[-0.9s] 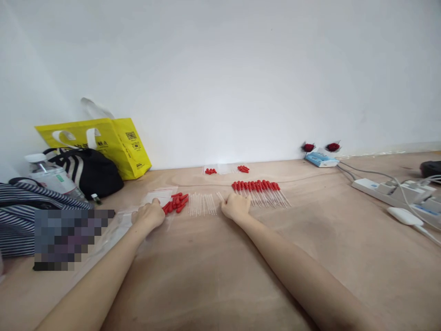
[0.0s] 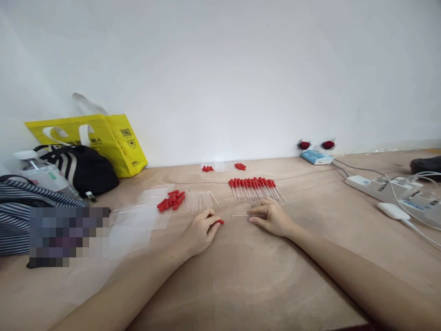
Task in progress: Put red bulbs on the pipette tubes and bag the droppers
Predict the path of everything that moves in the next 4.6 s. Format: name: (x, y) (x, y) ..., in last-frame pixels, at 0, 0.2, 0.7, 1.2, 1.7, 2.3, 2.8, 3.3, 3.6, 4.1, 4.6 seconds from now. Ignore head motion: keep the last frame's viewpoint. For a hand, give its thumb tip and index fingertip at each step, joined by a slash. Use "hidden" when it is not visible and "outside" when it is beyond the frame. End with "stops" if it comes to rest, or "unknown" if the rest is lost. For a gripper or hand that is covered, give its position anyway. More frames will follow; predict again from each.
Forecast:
red rubber bulb: (220, 222) (221, 223) (218, 217) (220, 218) (222, 225) (223, 225) (223, 228) (221, 227) (222, 223) (221, 208) (227, 185)
clear glass pipette tube: (241, 216) (241, 215) (239, 213) (232, 220) (233, 224) (232, 225) (232, 227) (232, 226) (231, 224) (233, 214) hidden
left hand: (219, 223)/(224, 223) (221, 222)/(225, 223) (219, 219)/(221, 219) (221, 221)/(224, 220) (224, 225)/(225, 229) (224, 227)/(227, 231) (225, 228)/(228, 232) (225, 229)/(225, 232) (221, 224)/(225, 227) (208, 215)/(211, 205) (179, 203)/(178, 200)
right hand: (250, 220)/(249, 215) (247, 218)/(245, 215) (248, 216)/(245, 218) (241, 224)/(239, 226) (245, 224)/(241, 230) (244, 226)/(237, 228) (238, 225)/(235, 231) (237, 226)/(235, 232) (236, 225)/(234, 228) (242, 220)/(234, 216) (228, 194)/(228, 198)

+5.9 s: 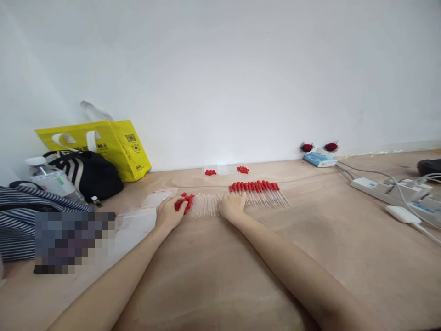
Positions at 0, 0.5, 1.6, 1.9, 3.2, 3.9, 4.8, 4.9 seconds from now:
red rubber bulb: (178, 204) (213, 214) (226, 224) (226, 223) (225, 236) (217, 229) stops
clear glass pipette tube: (220, 200) (239, 222) (242, 223) (240, 225) (238, 236) (234, 231) stops
left hand: (185, 202)/(185, 200) (206, 216)/(208, 209) (224, 227)/(230, 223) (224, 227)/(229, 226) (229, 236)/(231, 241) (222, 228)/(226, 228) stops
right hand: (223, 200)/(226, 204) (246, 221)/(248, 223) (251, 225)/(251, 228) (247, 228)/(247, 231) (242, 232)/(238, 237) (244, 233)/(242, 235) (242, 227)/(241, 229) (242, 226)/(241, 228)

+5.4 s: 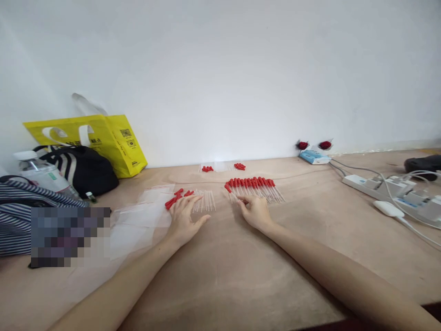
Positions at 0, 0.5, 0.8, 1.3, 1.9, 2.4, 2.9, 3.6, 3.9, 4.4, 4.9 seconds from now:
red rubber bulb: hidden (179, 203) (182, 205) (183, 206) (183, 204) (205, 222) (210, 215) (221, 224) (219, 217) (217, 221) (220, 228)
clear glass pipette tube: hidden hidden hidden (214, 201) (213, 200) (213, 197) (242, 203) (240, 216) (234, 217) (232, 223) (232, 226)
left hand: (207, 215)/(203, 197) (185, 204)/(184, 200) (187, 206)/(187, 203) (188, 206)/(187, 202) (188, 201)/(187, 203) (201, 224)/(199, 226) (211, 219)/(217, 218) (221, 224)/(225, 225) (218, 220)/(224, 219) (222, 221)/(224, 224) (224, 227)/(225, 232)
right hand: (240, 202)/(237, 200) (232, 194)/(232, 193) (230, 194)/(232, 193) (228, 195)/(230, 193) (215, 199)/(219, 203) (216, 201)/(219, 202) (248, 205)/(244, 206) (248, 219)/(245, 223) (243, 220)/(242, 224) (239, 229)/(236, 231) (240, 227)/(236, 230)

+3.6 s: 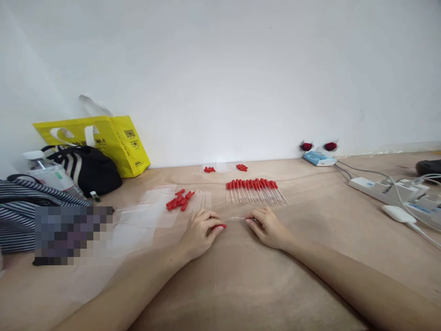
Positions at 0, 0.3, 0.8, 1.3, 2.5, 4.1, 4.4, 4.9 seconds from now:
red rubber bulb: (221, 226) (220, 219) (217, 223) (220, 231) (227, 186) stops
clear glass pipette tube: (240, 219) (235, 219) (232, 225) (233, 229) (233, 198) hidden hidden (228, 197)
red rubber bulb: hidden hidden hidden hidden hidden (190, 191) (218, 224) (218, 226)
clear glass pipette tube: hidden hidden hidden hidden hidden (210, 200) (233, 203) (234, 222)
left hand: (222, 226)/(225, 227) (219, 222)/(224, 221) (223, 224)/(225, 226) (224, 230)/(225, 234) (215, 227)/(211, 228) (193, 193)/(192, 194) (214, 226)/(215, 228) (220, 227)/(223, 228)
right hand: (249, 221)/(247, 225) (244, 223)/(243, 227) (239, 232)/(237, 234) (240, 230)/(237, 232) (239, 199)/(238, 201) (209, 200)/(213, 203) (232, 203)/(231, 204) (244, 224)/(241, 226)

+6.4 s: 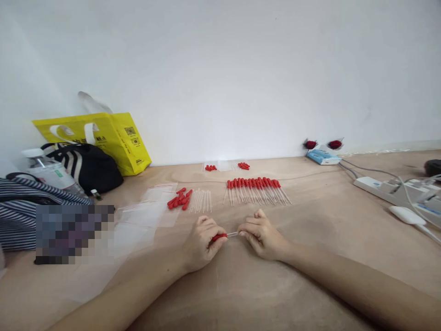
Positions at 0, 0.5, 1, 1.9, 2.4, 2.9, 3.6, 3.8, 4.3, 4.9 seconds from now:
red rubber bulb: (219, 237) (222, 230) (231, 192) (223, 187) stops
clear glass pipette tube: (234, 234) (233, 229) (242, 202) hidden hidden hidden (227, 197) stops
red rubber bulb: hidden hidden hidden hidden (181, 184) (190, 182) (223, 226) (218, 218) (218, 220) (221, 230)
clear glass pipette tube: hidden hidden hidden hidden (208, 200) (213, 192) (238, 214) (238, 217) (233, 222) (234, 229)
left hand: (226, 237)/(225, 241) (224, 231)/(227, 235) (211, 220)/(210, 212) (204, 213)/(203, 218) (186, 188)/(185, 187) (192, 184)/(196, 183) (222, 226)/(227, 225) (219, 221)/(223, 221) (220, 221)/(224, 222) (226, 230)/(227, 235)
right hand: (243, 232)/(238, 237) (240, 231)/(236, 230) (245, 205)/(242, 201) (225, 198)/(226, 195) (209, 202)/(212, 204) (223, 201)/(221, 202) (253, 219)/(240, 214) (252, 221)/(241, 219) (243, 228)/(234, 226) (243, 229)/(237, 232)

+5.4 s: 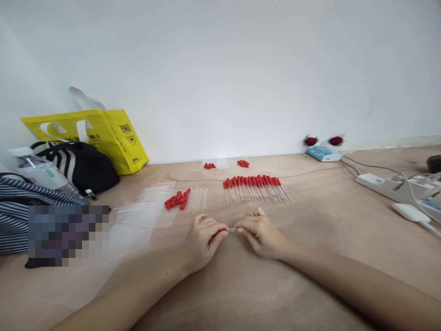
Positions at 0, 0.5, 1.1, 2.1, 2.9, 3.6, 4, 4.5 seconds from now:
red rubber bulb: (222, 231) (218, 235) (219, 202) (218, 185) stops
clear glass pipette tube: (234, 230) (233, 232) (233, 208) hidden hidden (219, 197) stops
red rubber bulb: hidden hidden hidden (173, 203) (173, 203) (173, 205) (220, 229) (220, 224)
clear glass pipette tube: hidden hidden hidden (206, 199) (206, 195) (241, 219) (239, 224) (237, 221)
left hand: (224, 231)/(228, 233) (225, 236)/(229, 236) (205, 214)/(198, 199) (179, 200)/(179, 199) (179, 200)/(180, 202) (181, 203)/(178, 205) (216, 228)/(217, 228) (220, 226)/(225, 227)
right hand: (240, 229)/(234, 233) (240, 229)/(235, 236) (242, 215)/(235, 211) (213, 196)/(215, 198) (210, 196)/(213, 200) (252, 221)/(253, 223) (251, 224)/(248, 225) (246, 221)/(245, 224)

